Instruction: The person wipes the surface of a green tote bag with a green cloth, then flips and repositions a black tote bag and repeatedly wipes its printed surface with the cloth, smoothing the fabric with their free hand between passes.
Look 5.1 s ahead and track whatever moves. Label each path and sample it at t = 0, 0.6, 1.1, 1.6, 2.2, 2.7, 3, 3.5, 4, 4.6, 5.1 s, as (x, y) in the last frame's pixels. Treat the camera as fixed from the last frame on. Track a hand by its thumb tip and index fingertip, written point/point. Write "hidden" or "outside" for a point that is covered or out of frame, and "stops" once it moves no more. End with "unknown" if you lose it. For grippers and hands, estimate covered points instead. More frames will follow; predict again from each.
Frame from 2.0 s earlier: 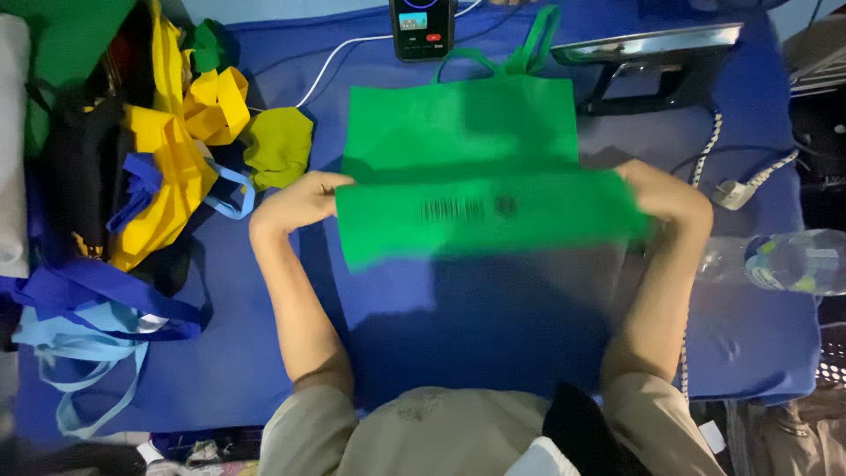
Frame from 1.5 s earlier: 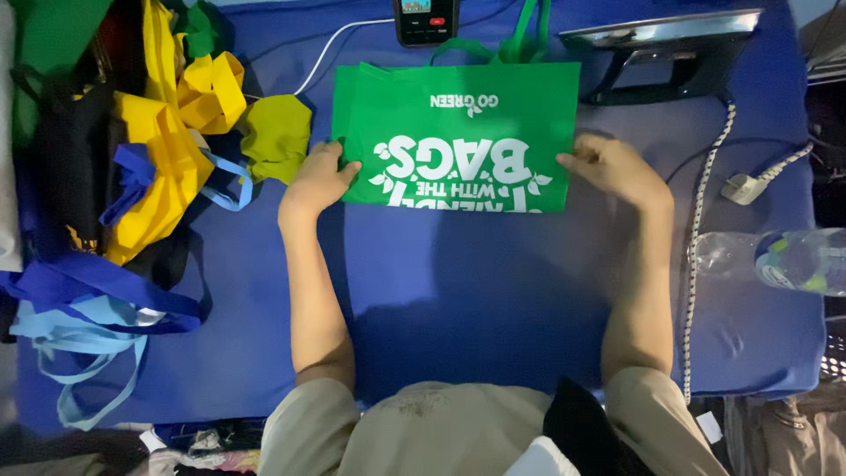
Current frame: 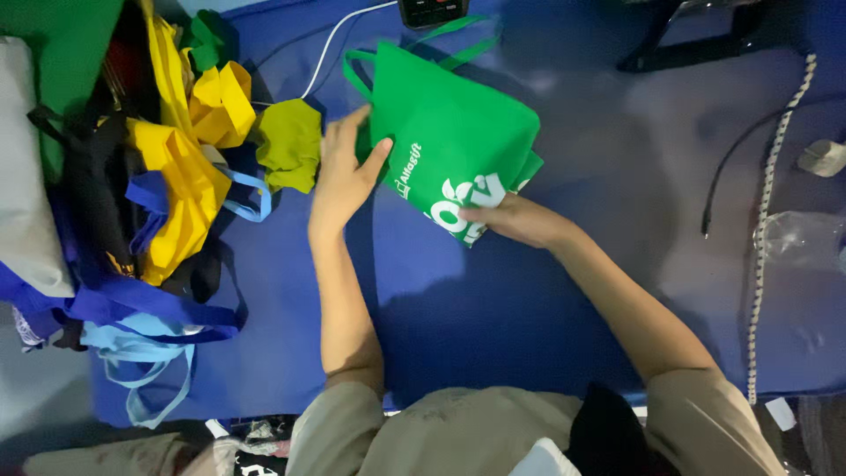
green tote bag with white print: (453, 143) (402, 210) (420, 217) (415, 176) (594, 175) (606, 116) (601, 112) stops
black McDonald's tote bag: (95, 185) (95, 185) (95, 185) (95, 185) (95, 185) (95, 185) (95, 185) (95, 185) (95, 185) (57, 127) outside
left hand: (390, 142)/(367, 103) (326, 230)/(310, 186) (338, 238)/(298, 178) (341, 184)/(310, 135) (358, 231)/(358, 192) (334, 192)/(341, 161) (332, 185)/(337, 154) outside outside outside outside
right hand: (460, 216)/(458, 201) (407, 210)/(424, 166) (440, 237)/(439, 186) (440, 219)/(447, 174) (618, 292)/(655, 276) (530, 215)/(603, 220) (418, 279)/(462, 284) (278, 183)/(263, 152) (265, 179)/(258, 145) (276, 177)/(270, 144) (237, 155)/(248, 108)

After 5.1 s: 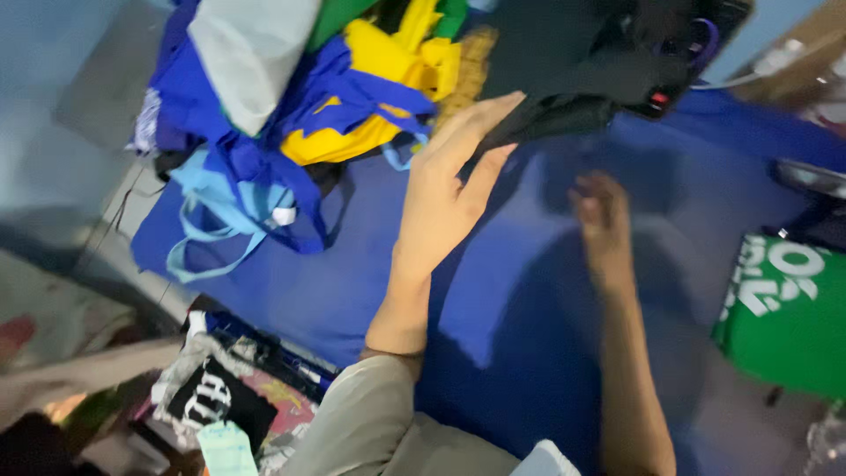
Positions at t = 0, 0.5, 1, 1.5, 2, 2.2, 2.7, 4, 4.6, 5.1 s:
black McDonald's tote bag: (582, 66) (691, 208) (583, 251) (582, 197) (614, 234) (589, 251) (552, 266) (547, 337) (667, 355) (626, 312)
left hand: (502, 148)/(503, 115) (601, 296)/(646, 200) (562, 202)/(580, 182) (518, 117)/(506, 86) (505, 159)/(505, 139) (459, 128)/(462, 119) (448, 189)/(443, 144) (454, 194)/(457, 186) (592, 426)/(610, 433) (521, 225)/(519, 191)
right hand: (587, 203)/(596, 174) (806, 230)/(762, 178) (779, 233)/(762, 214) (634, 212)/(650, 197) (666, 287)/(654, 261) (511, 337)/(490, 277) (643, 255)/(704, 211) (679, 399)/(681, 368) (647, 338)/(620, 286) (599, 224)/(593, 200)

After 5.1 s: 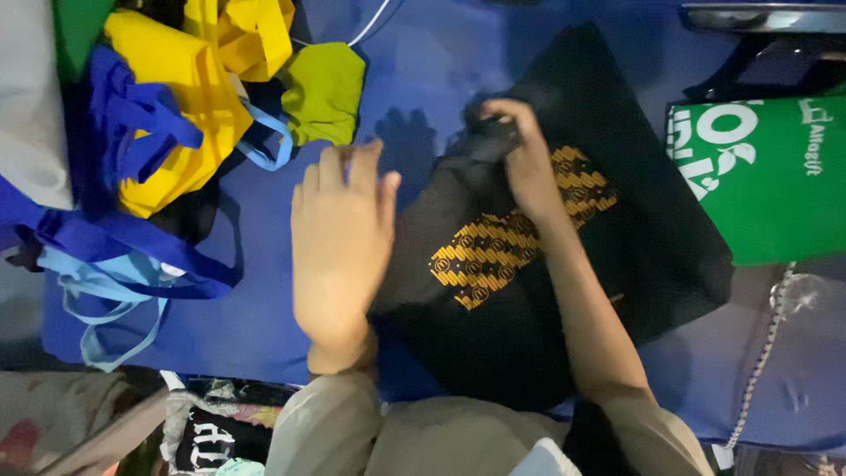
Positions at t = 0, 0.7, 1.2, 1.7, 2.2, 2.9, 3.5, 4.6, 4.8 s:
black McDonald's tote bag: (549, 231) (541, 232) (545, 236) (542, 232) (545, 233) (550, 229) (553, 232) (562, 234) (566, 229)
left hand: (396, 186)/(379, 147) (450, 101)/(471, 119) (477, 118)/(479, 127) (493, 132)/(482, 110) (490, 114)/(479, 113) (471, 124)/(485, 152) (498, 157)/(492, 166) (453, 88)/(457, 94) (414, 96)/(407, 69)
right hand: (503, 139)/(487, 113) (537, 131)/(560, 108) (557, 130)/(556, 130) (530, 138)/(569, 100) (533, 136)/(554, 121) (520, 143)/(545, 103) (510, 144)/(519, 117) (554, 157)/(553, 159) (557, 137)/(557, 130)

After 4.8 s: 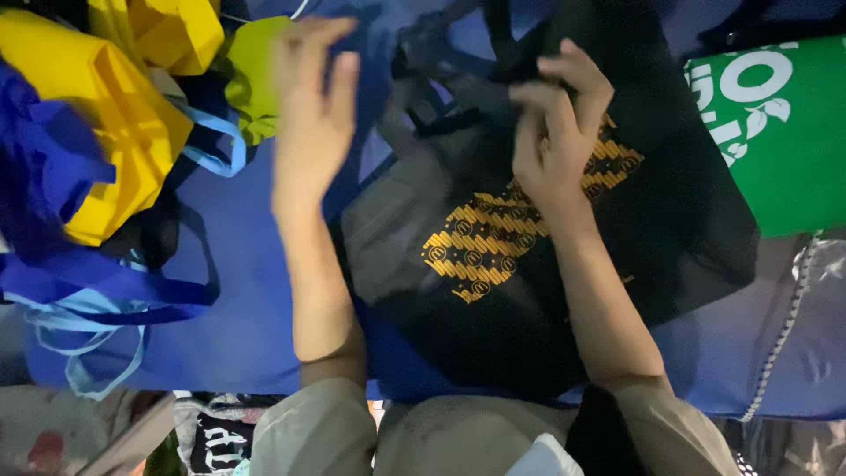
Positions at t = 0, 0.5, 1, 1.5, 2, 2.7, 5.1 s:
black McDonald's tote bag: (542, 212) (549, 225) (508, 218) (502, 177) (506, 204) (499, 208) (556, 275)
lime green cloth: (255, 77) (268, 46) (38, 90) (627, 154) (478, 78) (617, 231) (603, 127)
left hand: (348, 70)/(333, 36) (269, 68)/(252, 35) (29, 151)/outside (591, 178)/(641, 151) (473, 118)/(485, 76) (586, 264)/(619, 236) (593, 126)/(600, 90)
right hand: (525, 102)/(523, 94) (464, 207)/(475, 180) (436, 193)/(445, 163) (647, 69)/(658, 46) (594, 103)/(606, 117) (604, 98)/(623, 82) (654, 202)/(685, 130)

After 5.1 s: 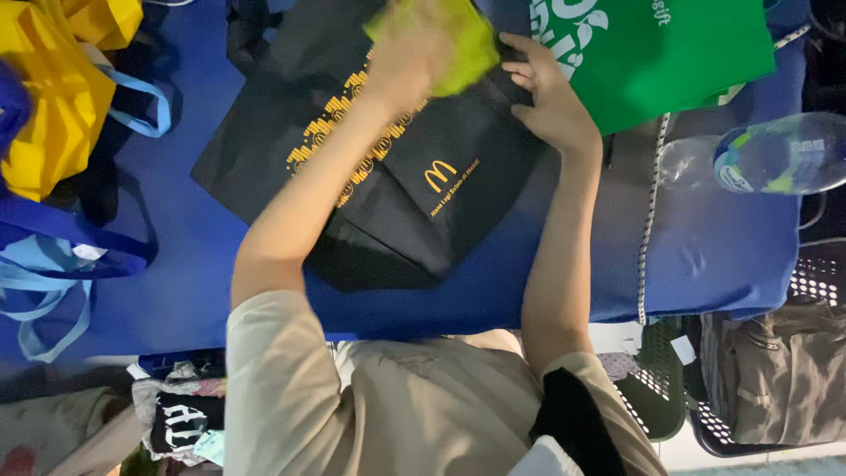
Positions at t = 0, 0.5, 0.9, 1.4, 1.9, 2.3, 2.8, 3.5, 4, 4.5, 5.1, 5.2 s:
lime green cloth: (443, 42) (446, 36) (448, 32) (452, 25) outside (490, 128) outside outside (513, 104) (488, 110) (467, 81) (405, 50)
right hand: (509, 112)/(506, 39) (514, 110)/(509, 38) (513, 104)/(508, 39) (512, 102)/(511, 35) (514, 105)/(508, 35) (516, 101)/(513, 31) (519, 105)/(513, 33) (519, 103)/(523, 14) (548, 55)/outside (475, 132)/(482, 74) (464, 87)/(470, 62) (408, 72)/(406, 43)

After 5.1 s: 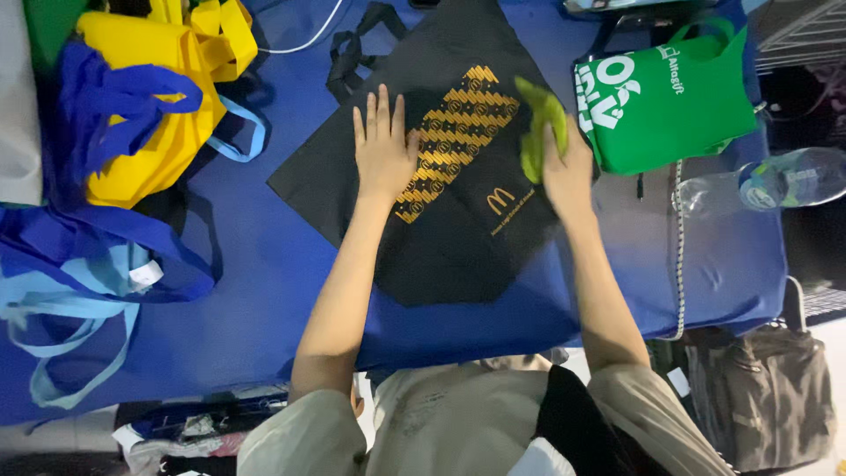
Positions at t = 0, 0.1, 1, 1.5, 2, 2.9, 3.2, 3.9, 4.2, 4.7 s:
lime green cloth: (541, 128) (499, 99) (486, 63) (557, 111) (479, 203) (530, 182) (554, 175) (576, 162) (496, 111) (549, 101)
right hand: (539, 132)/(542, 114) (500, 116)/(500, 94) (468, 98)/(470, 55) (536, 118)/(550, 85) (471, 241)/(462, 204) (503, 220)/(501, 178) (520, 191)/(527, 156) (547, 180)/(563, 144) (485, 147)/(490, 107) (526, 113)/(537, 85)

